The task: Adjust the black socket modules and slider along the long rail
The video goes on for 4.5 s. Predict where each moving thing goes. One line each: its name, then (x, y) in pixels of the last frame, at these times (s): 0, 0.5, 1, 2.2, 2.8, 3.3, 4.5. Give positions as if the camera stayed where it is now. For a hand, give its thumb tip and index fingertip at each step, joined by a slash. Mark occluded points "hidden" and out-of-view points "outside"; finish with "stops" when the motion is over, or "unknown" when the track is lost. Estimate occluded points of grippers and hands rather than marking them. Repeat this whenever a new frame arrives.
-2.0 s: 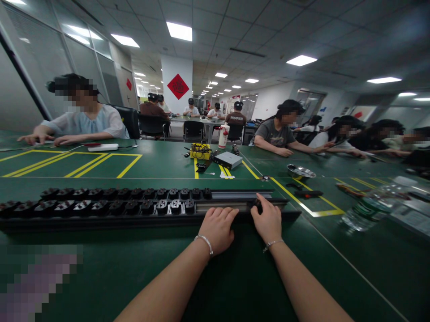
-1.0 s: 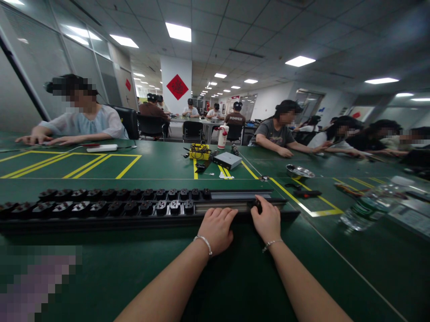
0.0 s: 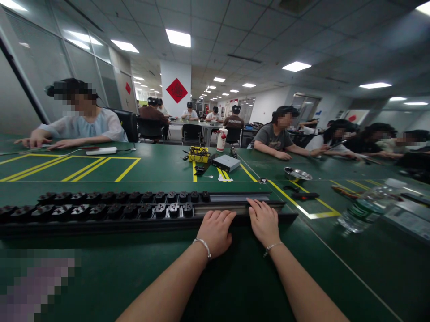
right hand: (252, 208)/(248, 199) (254, 209)/(259, 197) (254, 208)/(256, 201) (256, 209)/(259, 201) stops

